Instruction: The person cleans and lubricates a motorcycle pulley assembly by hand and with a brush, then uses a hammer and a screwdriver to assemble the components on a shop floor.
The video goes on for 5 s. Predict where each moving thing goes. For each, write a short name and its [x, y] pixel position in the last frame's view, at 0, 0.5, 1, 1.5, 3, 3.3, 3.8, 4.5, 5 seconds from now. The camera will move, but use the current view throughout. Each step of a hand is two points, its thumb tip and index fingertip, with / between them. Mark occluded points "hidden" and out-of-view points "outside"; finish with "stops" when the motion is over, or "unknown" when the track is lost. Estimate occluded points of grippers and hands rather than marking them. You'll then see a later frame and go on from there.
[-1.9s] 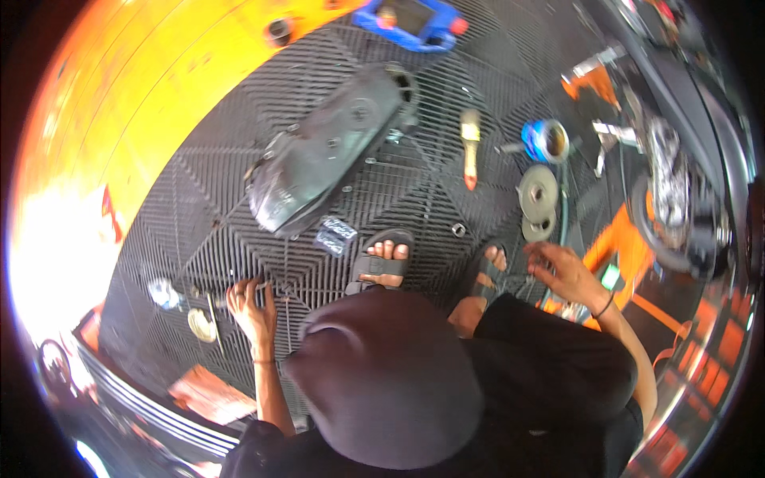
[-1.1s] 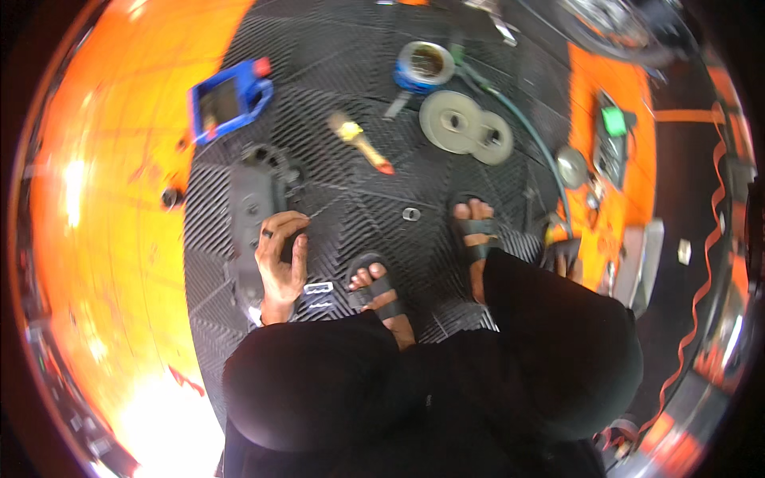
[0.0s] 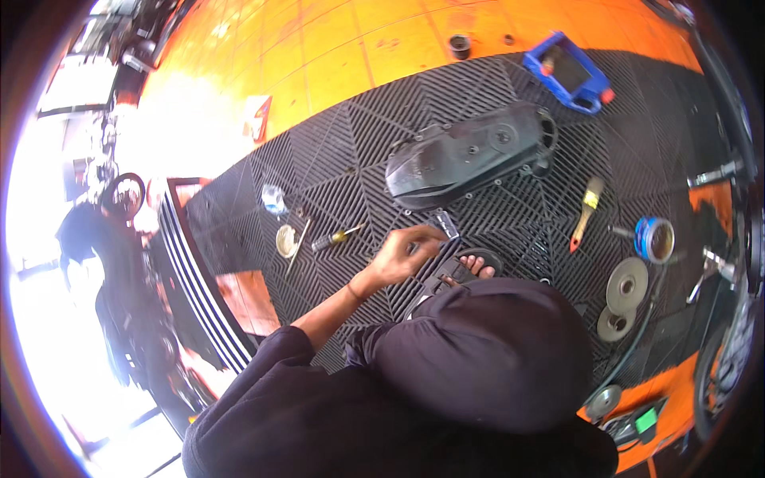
black-handled circlip pliers: hidden hidden hidden hidden [397, 225] [407, 200] [359, 168] [346, 171] [349, 173]
left hand: [435, 245]/[443, 240] [368, 240]/[367, 231] [506, 263]/[536, 231] [392, 230]/[398, 218] [386, 249]/[381, 231] [364, 261]/[349, 243] [322, 258]/[299, 257] stops
right hand: [575, 365]/[581, 370] [625, 396]/[635, 379] [530, 278]/[528, 261] [538, 280]/[540, 267] [415, 220]/[405, 230] [403, 213]/[403, 215] [377, 166]/[370, 153] [365, 168]/[353, 156] [369, 169]/[357, 157]

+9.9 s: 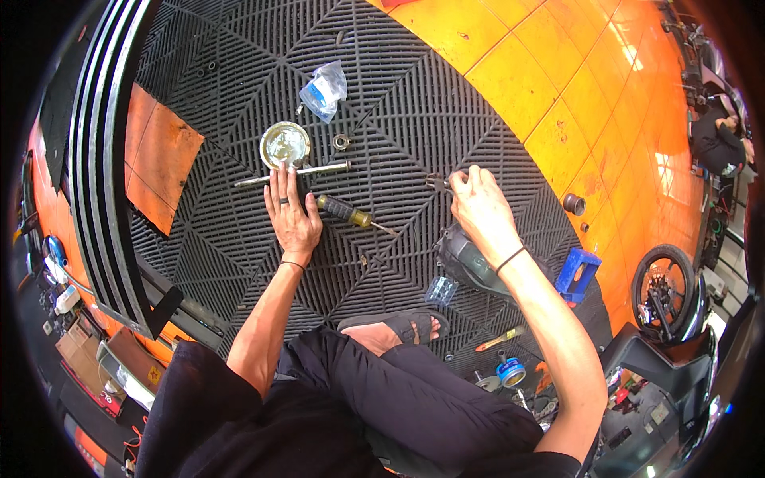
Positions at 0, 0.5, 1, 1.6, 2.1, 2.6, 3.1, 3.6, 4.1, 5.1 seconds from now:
large steel pulley half with shaft: [489, 384] [489, 384] [489, 384] [482, 382] [480, 399] [486, 406] [501, 396] [519, 384] [488, 369] [471, 383]
black-handled circlip pliers: [447, 184] [561, 280] [477, 421] [464, 387] [458, 391] [468, 393] [470, 414] [428, 390] stops
small dark circlip: [430, 180] [600, 290] hidden hidden hidden hidden hidden hidden hidden hidden
left hand: [307, 192]/[290, 167] [302, 177]/[286, 154] [498, 177]/[506, 154] [497, 366]/[481, 361] [487, 386]/[485, 377] [495, 392]/[497, 381] [517, 378]/[509, 369] [536, 363]/[531, 357] [505, 348]/[494, 342] [482, 373]/[464, 365]
right hand: [466, 199]/[469, 189] [548, 320]/[576, 298] [462, 426]/[478, 423] [447, 398]/[462, 396] [443, 401]/[456, 399] [454, 400]/[465, 401] [460, 423]/[468, 420] [415, 395]/[428, 398] [416, 375]/[431, 373] [451, 384]/[475, 390]

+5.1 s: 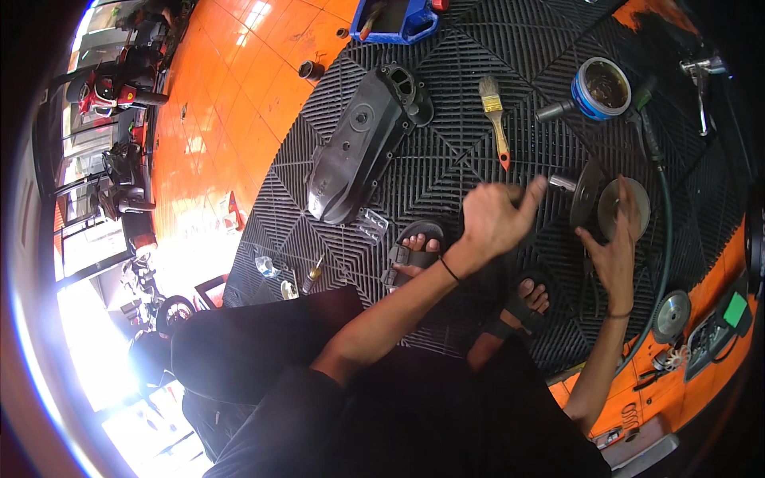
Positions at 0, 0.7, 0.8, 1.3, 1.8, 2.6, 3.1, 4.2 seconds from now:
large steel pulley half with shaft: [583, 195] [580, 209] [561, 200] [293, 210] [303, 216] [577, 228] [571, 239] [556, 225]
screwdriver with amber and black handle: [313, 276] [313, 276] [313, 276] [313, 276] [334, 292] [675, 451] [637, 444] [668, 352]
left hand: [538, 180]/[515, 208] [567, 210]/[579, 176] [559, 212]/[558, 169] [317, 224]/[263, 186] [308, 223]/[285, 199] [623, 211]/[627, 137] [622, 221]/[618, 146] [593, 251]/[598, 174]
right hand: [588, 227]/[619, 185] [612, 204]/[617, 173] [633, 187]/[631, 164] [317, 277]/[304, 270] [381, 191]/[380, 163] unknown

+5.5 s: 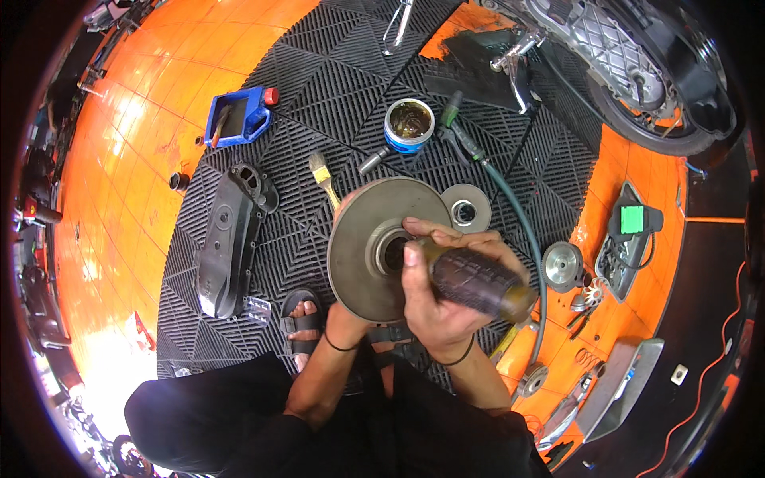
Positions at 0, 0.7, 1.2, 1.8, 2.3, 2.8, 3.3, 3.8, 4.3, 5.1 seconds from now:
large steel pulley half with shaft: [392, 250] [393, 253] [390, 254] [382, 257] [392, 255] [394, 244] [386, 247] [386, 247] [388, 257] [409, 260]
screwdriver with amber and black handle: [469, 278] [520, 311] [502, 307] [487, 315] [473, 300] [488, 295] [468, 310] [475, 302] [485, 295] [459, 287]
left hand: [411, 254]/[402, 202] [413, 228]/[411, 172] [408, 233]/[418, 176] [418, 249]/[415, 200] [432, 244]/[420, 201] [398, 224]/[415, 178] [405, 227]/[403, 179] [414, 232]/[399, 180] [411, 263]/[410, 211] [428, 288]/[431, 242]
right hand: [413, 258]/[472, 243] [458, 310]/[544, 270] [423, 321]/[517, 273] [411, 318]/[483, 271] [410, 294]/[457, 259] [412, 288]/[487, 259] [391, 304]/[462, 275] [401, 303]/[467, 269] [416, 302]/[479, 269] [508, 393]/[509, 345]

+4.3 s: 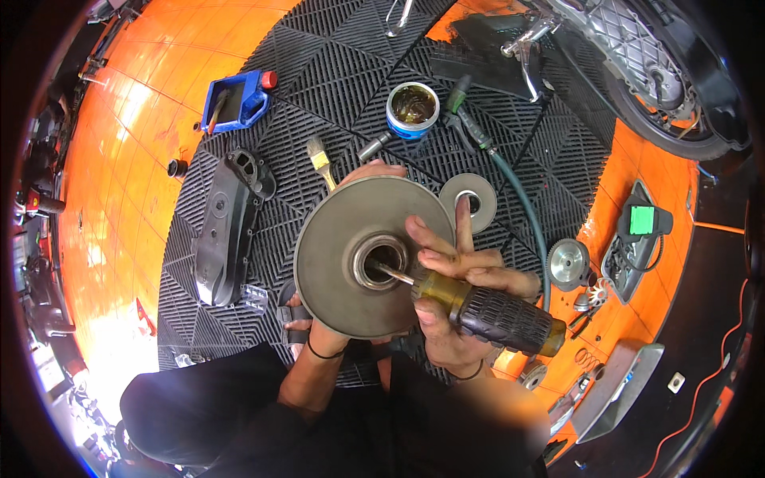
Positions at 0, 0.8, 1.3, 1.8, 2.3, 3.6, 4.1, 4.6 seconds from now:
large steel pulley half with shaft: [377, 258] [402, 260] [398, 255] [409, 267] [414, 267] [399, 291] [407, 304] [405, 305]
screwdriver with amber and black handle: [478, 308] [445, 308] [441, 300] [458, 317] [492, 349] [451, 346] [451, 359] [443, 360]
left hand: [401, 267]/[403, 208] [420, 292]/[427, 241] [415, 292]/[425, 243] [426, 287]/[434, 237] [423, 287]/[435, 236] [444, 291]/[446, 236] [457, 295]/[454, 241] [452, 288]/[446, 241]
right hand: [403, 311]/[474, 279] [488, 430]/[495, 377] [491, 421]/[499, 371] [464, 328]/[480, 325] outside/[555, 406] [568, 467]/[505, 426] outside/[502, 438] [494, 477]/[483, 442]

